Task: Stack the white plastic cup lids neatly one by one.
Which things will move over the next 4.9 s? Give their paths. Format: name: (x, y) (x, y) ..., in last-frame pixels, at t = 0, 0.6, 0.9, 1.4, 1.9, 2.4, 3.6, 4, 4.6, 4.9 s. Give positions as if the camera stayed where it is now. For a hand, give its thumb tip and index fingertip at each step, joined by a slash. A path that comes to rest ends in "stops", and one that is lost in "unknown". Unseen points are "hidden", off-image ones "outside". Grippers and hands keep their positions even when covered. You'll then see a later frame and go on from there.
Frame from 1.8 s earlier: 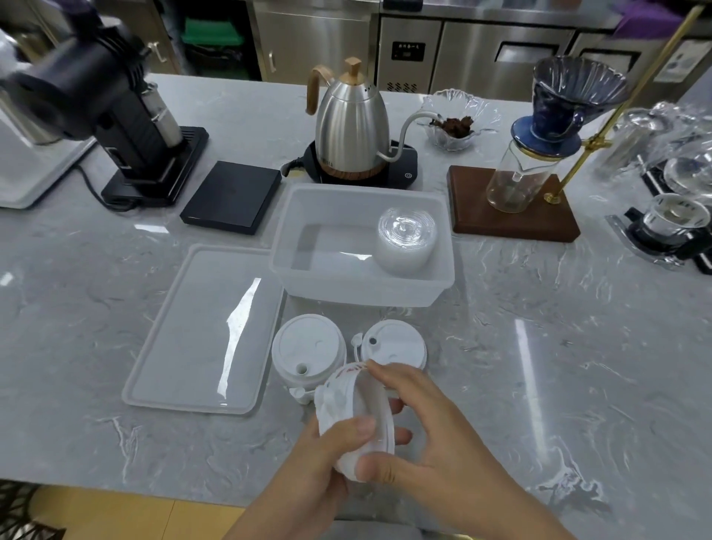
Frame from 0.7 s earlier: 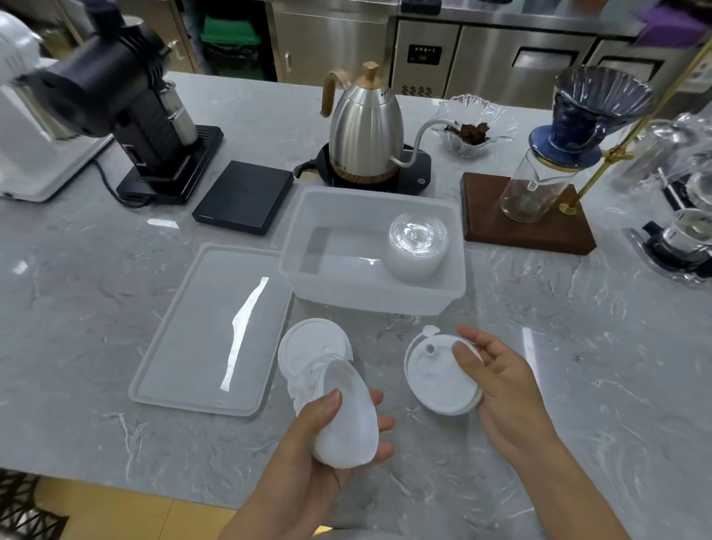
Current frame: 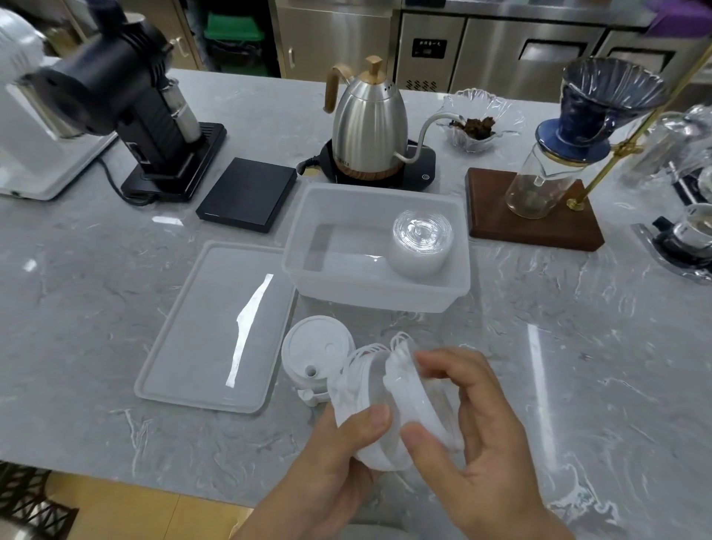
stack of white cup lids: (362, 406) (358, 413) (361, 417) (375, 420) (375, 406) (390, 371) (382, 353) (359, 333) (424, 320) (409, 347)
stack of white cup lids: (421, 399) (401, 411) (404, 420) hidden hidden hidden hidden hidden hidden hidden
left hand: (405, 418)/(413, 365) (394, 396)/(415, 367) (406, 434)/(421, 375) (418, 456)/(410, 364) (427, 436)/(403, 347) (439, 418)/(392, 318) (364, 367)/(355, 339) (326, 338)/(328, 323) (344, 352)/(299, 310) (335, 348)/(305, 322)
right hand: (403, 422)/(414, 354) (364, 508)/(388, 334) (369, 539)/(383, 338) (364, 533)/(364, 346) (358, 485)/(370, 332) (361, 426)/(385, 293) (393, 354)/(384, 310) (368, 338)/(369, 297) (456, 305)/(422, 294) (424, 327)/(387, 330)

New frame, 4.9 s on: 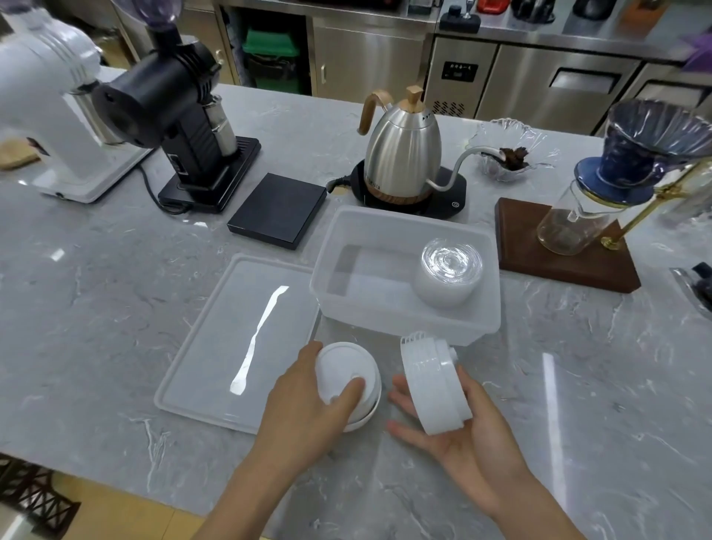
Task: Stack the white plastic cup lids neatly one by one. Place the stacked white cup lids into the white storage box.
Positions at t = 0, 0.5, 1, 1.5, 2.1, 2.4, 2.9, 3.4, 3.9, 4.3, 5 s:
stack of white cup lids: (434, 383) (450, 396) (470, 310) (483, 219) (520, 236) (522, 246) (524, 250) (516, 249) (445, 235) (392, 259) (376, 271)
stack of white cup lids: (347, 383) (365, 392) (377, 330) (376, 234) (385, 244) (387, 251) (386, 256) (388, 255) (391, 244) stops
left hand: (357, 377)/(328, 345) (385, 396)/(350, 352) (374, 330)/(350, 295) (372, 229)/(359, 243) (380, 235)/(350, 247) (380, 236)/(356, 245) (376, 239)/(352, 243) (376, 229)/(358, 220) (424, 210)/(418, 203) (375, 266)/(372, 238) (363, 281)/(378, 252)
right hand: (450, 363)/(411, 361) (465, 373)/(419, 362) (488, 296)/(439, 282) (496, 216)/(448, 213) (548, 223)/(499, 210) (549, 234)/(501, 221) (555, 237)/(510, 220) (551, 235)/(513, 214) (473, 221)/(455, 208) (399, 256)/(407, 231) (380, 286)/(402, 249)

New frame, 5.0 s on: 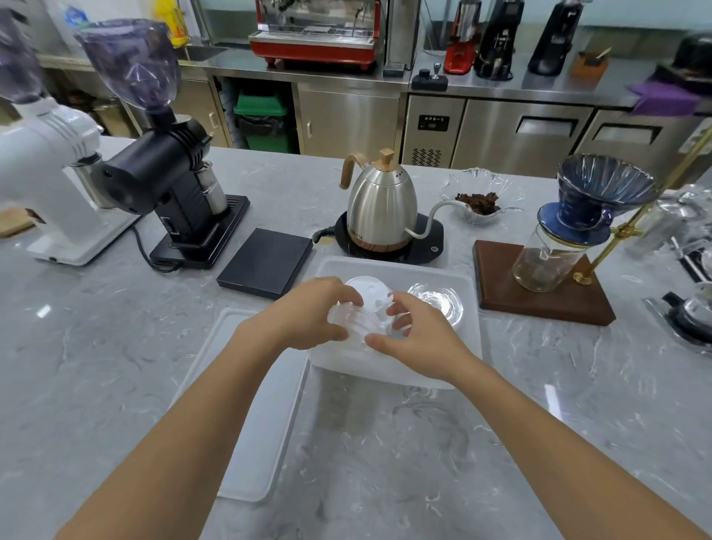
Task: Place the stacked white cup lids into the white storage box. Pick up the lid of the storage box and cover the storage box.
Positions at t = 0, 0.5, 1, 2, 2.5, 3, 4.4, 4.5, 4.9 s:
stack of white cup lids: (360, 320) (364, 324) (360, 327) (356, 333) (354, 336) stops
translucent storage box lid: (236, 401) (236, 401) (236, 401) (236, 401) (236, 401) (236, 401) (303, 213) (308, 266) (391, 300)
left hand: (348, 331)/(362, 301) (362, 337)/(377, 288) (354, 331)/(359, 299) (345, 321)/(347, 305) (338, 313)/(345, 313) (211, 340)/(214, 333) (189, 253)/(225, 256) (153, 204)/(243, 223) (288, 254)/(311, 256)
right hand: (364, 335)/(385, 297) (365, 338)/(373, 310) (371, 342)/(378, 321) (374, 343)/(384, 340) (374, 333)/(403, 344) (403, 319)/(397, 311) (379, 280)/(363, 293) (416, 291)/(398, 280) (423, 353)/(422, 334)

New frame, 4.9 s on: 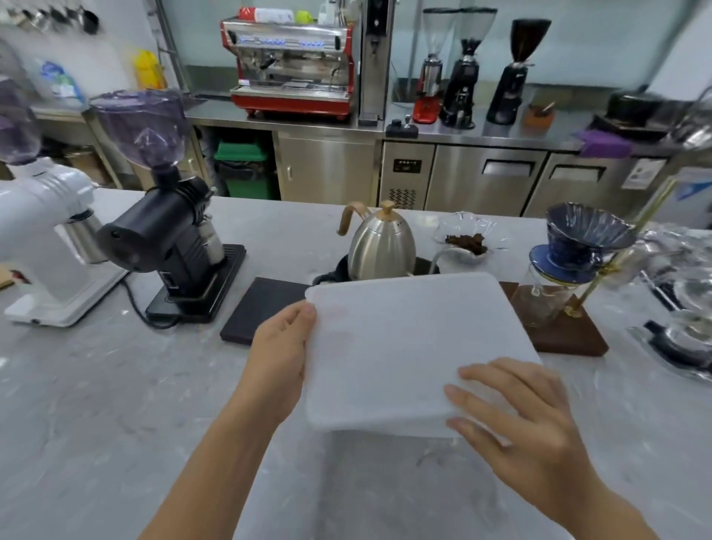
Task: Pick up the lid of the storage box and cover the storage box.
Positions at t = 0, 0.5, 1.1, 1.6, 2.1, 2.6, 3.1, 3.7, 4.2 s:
translucent storage box lid: (417, 351) (419, 314) (406, 354) (405, 362) (407, 362) (426, 410) stops
translucent white storage box: (406, 423) (406, 423) (406, 423) (406, 423) (412, 379) (429, 426) stops
left hand: (308, 309)/(332, 309) (332, 272)/(337, 273) (333, 321)/(336, 314) (329, 331)/(342, 326) (331, 326)/(337, 300) (375, 366)/(353, 337) (403, 379)/(392, 330) (438, 439)/(411, 344) (438, 436)/(413, 346)
right hand: (457, 403)/(453, 384) (504, 349)/(495, 312) (488, 353)/(485, 346) (485, 359)/(483, 352) (485, 352)/(468, 330) (493, 359)/(492, 372) (495, 351)/(488, 349) (462, 380)/(484, 339) (460, 384)/(471, 353)

